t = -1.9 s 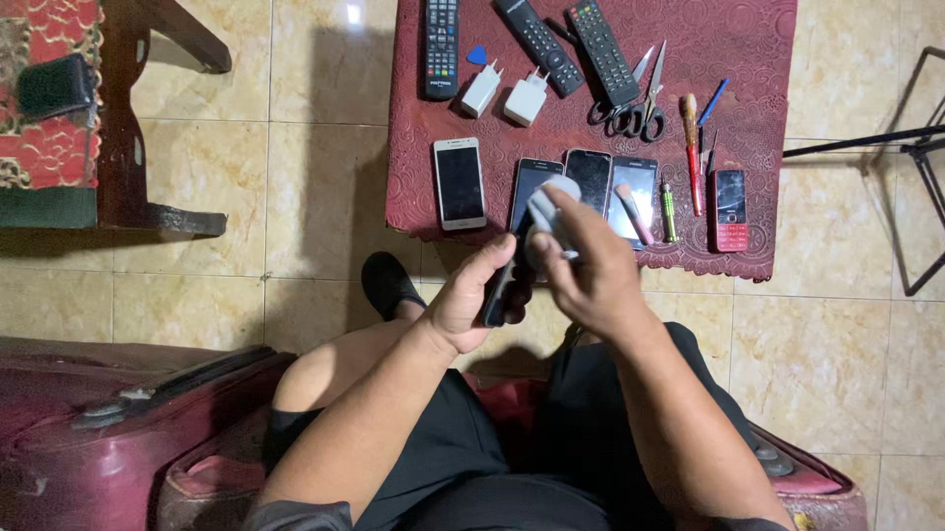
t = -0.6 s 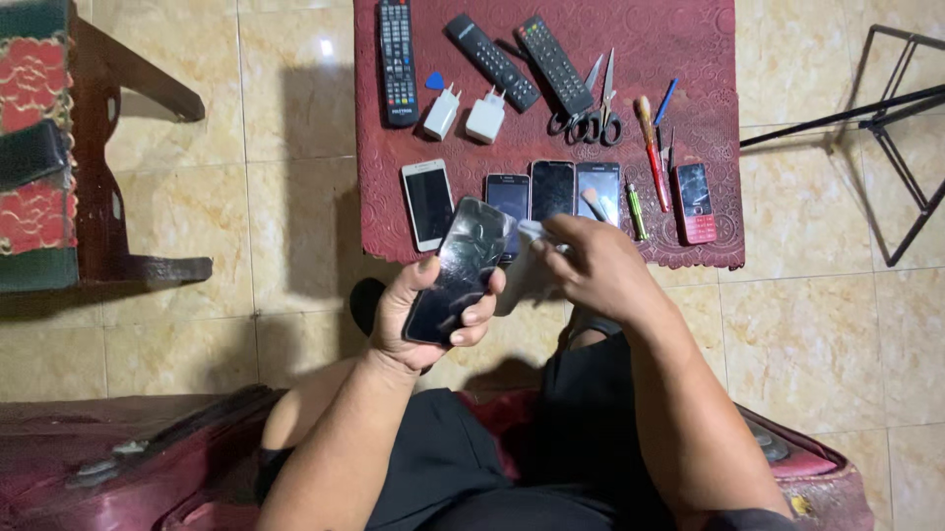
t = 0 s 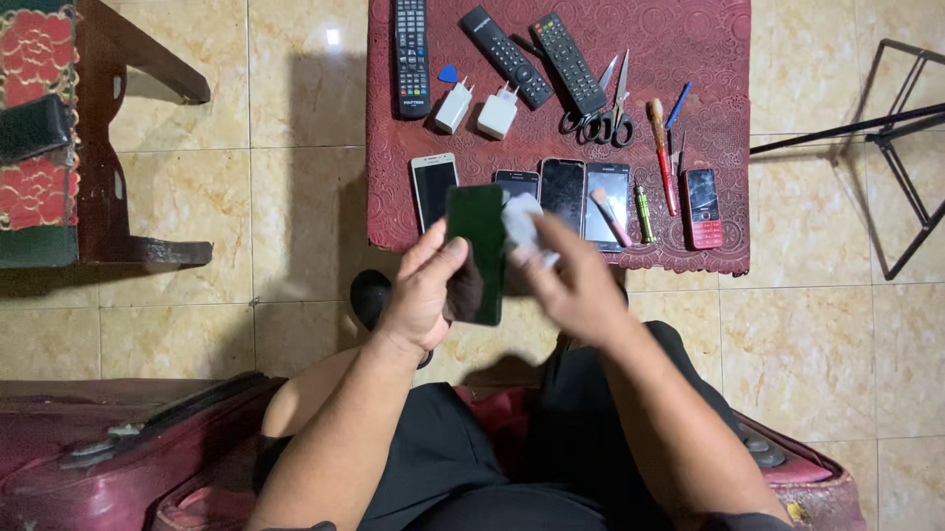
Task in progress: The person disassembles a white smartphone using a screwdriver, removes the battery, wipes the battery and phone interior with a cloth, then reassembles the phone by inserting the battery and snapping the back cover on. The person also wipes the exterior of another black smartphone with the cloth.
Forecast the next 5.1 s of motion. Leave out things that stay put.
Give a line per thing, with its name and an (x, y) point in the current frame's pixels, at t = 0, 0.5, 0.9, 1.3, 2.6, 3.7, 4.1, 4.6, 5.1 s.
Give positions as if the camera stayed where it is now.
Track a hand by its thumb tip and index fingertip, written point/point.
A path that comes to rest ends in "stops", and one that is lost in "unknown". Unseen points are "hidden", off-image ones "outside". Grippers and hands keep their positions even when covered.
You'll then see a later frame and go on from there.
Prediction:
black smartphone: (475, 254) (473, 273) (475, 304) (482, 292) (419, 253) (438, 253) (472, 294) (481, 304) (498, 282)
white cleaning cloth: (523, 227) (517, 228) (525, 223) (532, 218) (473, 262) (476, 249) (502, 201) (499, 220) (523, 230)
left hand: (456, 242)/(473, 217) (455, 253)/(495, 268) (487, 288)/(513, 278) (479, 307)/(509, 289) (376, 227)/(438, 234) (422, 226)/(436, 210) (466, 262)/(485, 241) (484, 273)/(503, 252) (505, 270)/(501, 241)
right hand: (518, 258)/(521, 221) (504, 271)/(511, 223) (518, 279)/(510, 219) (527, 262)/(525, 216) (465, 320)/(446, 274) (481, 310)/(478, 265) (514, 272)/(495, 231) (531, 242)/(519, 212) (516, 253)/(516, 220)

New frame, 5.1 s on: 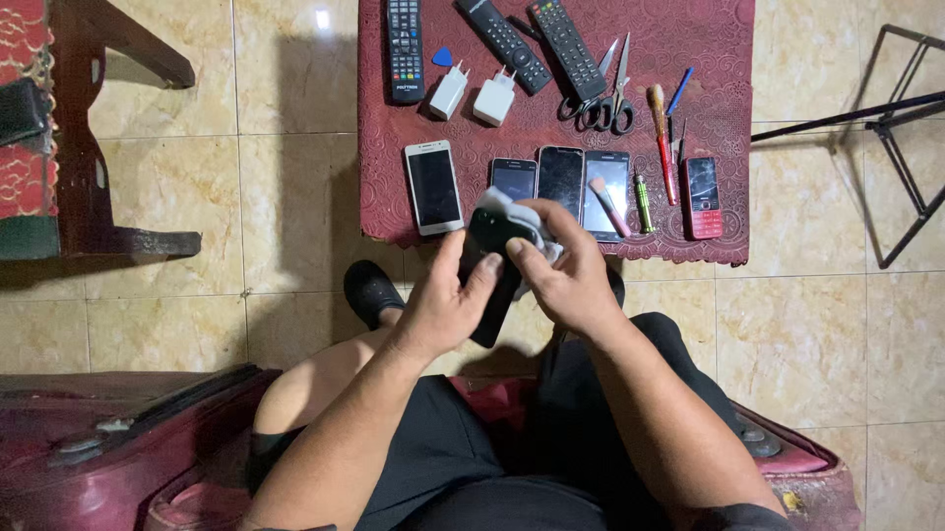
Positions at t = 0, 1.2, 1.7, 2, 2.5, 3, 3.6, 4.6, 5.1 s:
black smartphone: (495, 274) (492, 263) (479, 275) (484, 283) (483, 286) (477, 278) (465, 263) (400, 218) (435, 233)
white cleaning cloth: (520, 221) (523, 232) (559, 232) (553, 224) (545, 256) (489, 193) (500, 192) (449, 296) (495, 227)
left hand: (501, 263)/(498, 233) (515, 306)/(485, 212) (476, 284)/(516, 241) (480, 280)/(526, 262) (475, 278)/(518, 269) (469, 250)/(510, 258) (457, 239)/(477, 241) (380, 204)/(406, 188) (423, 222)/(430, 199)
right hand: (512, 246)/(513, 212) (556, 283)/(536, 264) (567, 232)/(561, 210) (579, 215)/(572, 192) (546, 228)/(542, 216) (522, 240)/(515, 202) (513, 261)/(506, 225) (464, 297)/(467, 275) (502, 249)/(505, 233)

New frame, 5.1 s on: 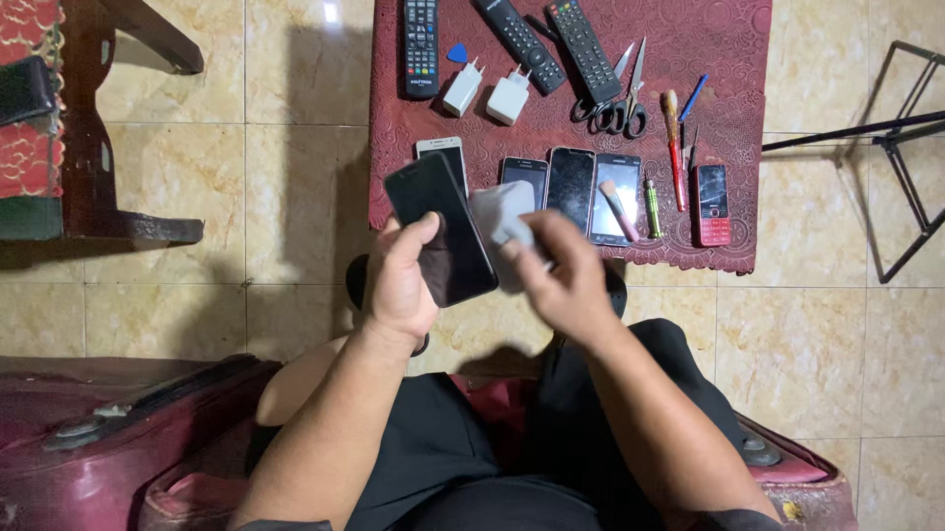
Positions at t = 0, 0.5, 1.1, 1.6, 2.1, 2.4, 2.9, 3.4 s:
black smartphone: (442, 229) (477, 268) (529, 250) (524, 249) (510, 262) (511, 253) (386, 166) (377, 173)
white cleaning cloth: (502, 224) (523, 210) (530, 184) (514, 189) (548, 174) (494, 220) (492, 294) (507, 272)
left hand: (430, 218)/(437, 195) (479, 256)/(490, 208) (531, 303)/(494, 211) (517, 292)/(490, 210) (510, 308)/(531, 239) (519, 285)/(502, 212) (417, 176)/(348, 149) (406, 185)/(343, 167)
right hand: (509, 247)/(512, 231) (519, 241)/(526, 214) (553, 211)/(562, 184) (583, 200)/(554, 194) (556, 238)/(545, 200) (527, 255)/(514, 219) (511, 308)/(492, 282) (516, 302)/(502, 286)

